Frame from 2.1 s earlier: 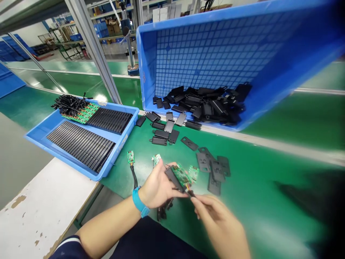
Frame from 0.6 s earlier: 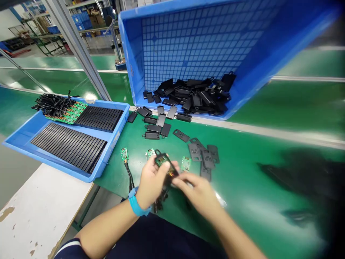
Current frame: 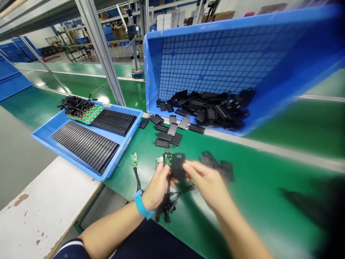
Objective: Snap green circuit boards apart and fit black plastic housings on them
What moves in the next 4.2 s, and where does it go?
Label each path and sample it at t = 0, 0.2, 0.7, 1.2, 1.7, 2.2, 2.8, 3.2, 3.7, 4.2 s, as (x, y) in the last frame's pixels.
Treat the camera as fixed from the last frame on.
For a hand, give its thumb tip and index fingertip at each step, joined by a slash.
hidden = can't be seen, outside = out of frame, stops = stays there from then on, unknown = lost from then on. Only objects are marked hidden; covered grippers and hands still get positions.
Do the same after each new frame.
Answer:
black plastic housing: (168, 162) (174, 167) (217, 191) hidden hidden hidden hidden hidden hidden hidden
flat black housing cover: (179, 165) (176, 166) (217, 190) hidden hidden hidden hidden hidden hidden hidden
black plastic housing: (162, 144) (162, 144) (162, 144) (158, 147) (160, 163) (169, 170) (169, 170) (172, 173) (171, 171) (173, 170)
green circuit board with cables: (198, 177) (198, 177) (198, 177) (198, 177) (189, 170) (174, 170) (170, 171) (175, 175) (178, 173) (175, 171)
left hand: (169, 165)/(175, 166) (178, 173)/(181, 166) (203, 189)/(200, 169) (154, 140)/(152, 141) (155, 157)/(159, 156) (160, 160)/(169, 158) (169, 165)/(168, 160) (174, 168)/(172, 163) (173, 167)/(171, 162) (174, 174)/(177, 168)
right hand: (185, 163)/(179, 165) (183, 171)/(178, 167) (226, 188)/(220, 184) (185, 184)/(191, 195) (186, 182)/(191, 187) (183, 185)/(186, 185) (179, 182)/(176, 187) (182, 186)/(180, 186) (185, 178)/(181, 182) (206, 165)/(208, 159)

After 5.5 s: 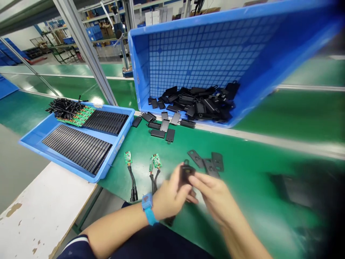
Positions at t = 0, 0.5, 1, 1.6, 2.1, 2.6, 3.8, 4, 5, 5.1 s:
black plastic housing: (157, 133) (157, 133) (138, 146) (162, 171) (169, 169) (167, 169) (160, 157) (163, 160) hidden hidden
green circuit board with cables: (157, 160) (157, 160) (161, 165) (182, 163) (171, 168) (167, 169) (161, 154) hidden hidden hidden
flat black housing cover: (196, 158) (196, 158) (196, 158) (196, 158) (196, 158) (196, 158) (170, 158) (164, 160) hidden hidden
left hand: (192, 187)/(186, 163) (156, 139)/(155, 132) (129, 143)/(138, 147) (147, 155)/(161, 162) (157, 157)/(167, 155) (169, 163)/(168, 159) (162, 160)/(167, 160) (166, 163)/(168, 158) (146, 122)/(143, 118) (147, 125)/(145, 121)
right hand: (190, 177)/(184, 179) (164, 174)/(170, 179) (166, 178)/(169, 180) (195, 178)/(193, 181) (184, 182)/(184, 187) (178, 182)/(178, 185) (176, 153)/(173, 155) (170, 159)/(168, 160) (199, 175)/(199, 178) (177, 179)/(179, 182)

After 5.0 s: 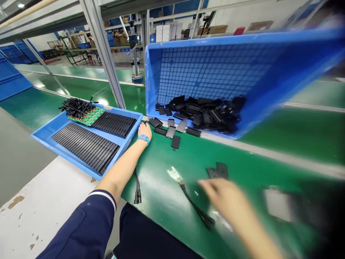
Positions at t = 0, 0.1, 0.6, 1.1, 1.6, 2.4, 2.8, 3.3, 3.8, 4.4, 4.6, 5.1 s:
black plastic housing: (144, 124) (147, 128) (172, 162) (175, 165) (176, 168) (168, 162) (179, 165) (187, 172) (223, 187) (269, 206) stops
green circuit board with cables: (175, 175) (175, 175) (174, 165) (174, 166) (175, 169) (166, 162) (178, 164) hidden hidden hidden hidden hidden
flat black housing cover: (216, 178) (216, 178) (216, 178) (216, 178) (216, 178) (202, 170) (196, 166) (187, 171) (222, 186) (269, 206) stops
black plastic housing: (176, 142) (176, 142) (176, 142) (176, 142) (176, 142) (176, 142) (176, 142) (176, 142) (177, 142) (173, 152) (170, 153) (159, 165)
flat black housing cover: (216, 191) (216, 191) (216, 191) (216, 191) (216, 191) (216, 191) (216, 191) (216, 191) (216, 191) (216, 191) (216, 191) (209, 189)
left hand: (154, 127)/(151, 123) (155, 130)/(152, 126) (162, 156)/(172, 157) (175, 161)/(177, 160) (176, 164)/(177, 163) (169, 160)/(169, 160) (177, 165)/(181, 169) (187, 178)/(187, 166) (185, 148)/(175, 144) (173, 158)/(171, 151) (172, 158)/(171, 152) (163, 169)/(161, 167)
right hand: (205, 183)/(205, 187) (182, 185)/(184, 189) (178, 179)/(179, 182) (178, 177)/(178, 185) (180, 182)/(178, 183) (199, 176)/(200, 175) (202, 167)/(197, 167) (188, 172)/(185, 166) unknown

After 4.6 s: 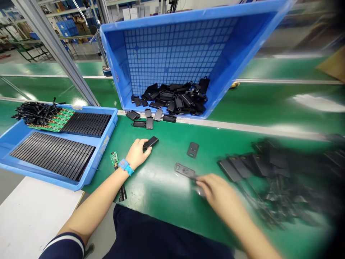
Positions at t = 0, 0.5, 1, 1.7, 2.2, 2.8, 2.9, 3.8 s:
black plastic housing: (150, 143) (139, 157) (77, 183) (119, 171) (126, 172) (132, 171) (134, 170) (152, 164)
green circuit board with cables: (114, 158) (114, 158) (114, 158) (128, 169) (133, 170) (136, 170) (137, 169) (154, 160)
flat black housing cover: (185, 170) (181, 169) (181, 169) (182, 170) (182, 170) (182, 170) (182, 170) (159, 166)
left hand: (151, 148)/(149, 143) (141, 161)/(140, 159) (79, 173)/(81, 170) (108, 164)/(121, 158) (125, 164)/(129, 159) (132, 165)/(134, 160) (135, 165)/(137, 160) (150, 163)/(158, 165)
right hand: (196, 182)/(195, 184) (184, 174)/(184, 178) (153, 178)/(160, 183) (133, 184)/(139, 193) (137, 183)/(141, 189) (141, 181)/(141, 186) (143, 182)/(141, 188) (166, 160)/(162, 163)

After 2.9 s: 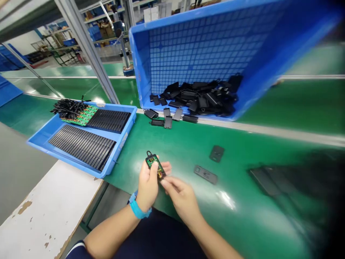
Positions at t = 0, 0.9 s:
black plastic housing: (155, 167) (173, 164)
green circuit board with cables: (155, 167) (173, 161)
flat black housing cover: (206, 174) (182, 167)
left hand: (156, 162)/(158, 158) (171, 163)/(179, 166)
right hand: (164, 180)/(161, 186) (190, 162)/(184, 164)

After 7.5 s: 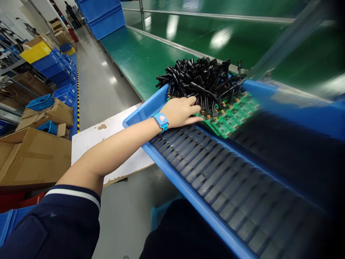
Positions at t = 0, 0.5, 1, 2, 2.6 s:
green circuit board panels with black cables: (208, 94) (208, 94) (206, 82) stops
left hand: (205, 120)/(194, 114) (171, 93)/(168, 95) (166, 84)/(165, 85) (189, 104)/(175, 95) (201, 112)/(180, 90)

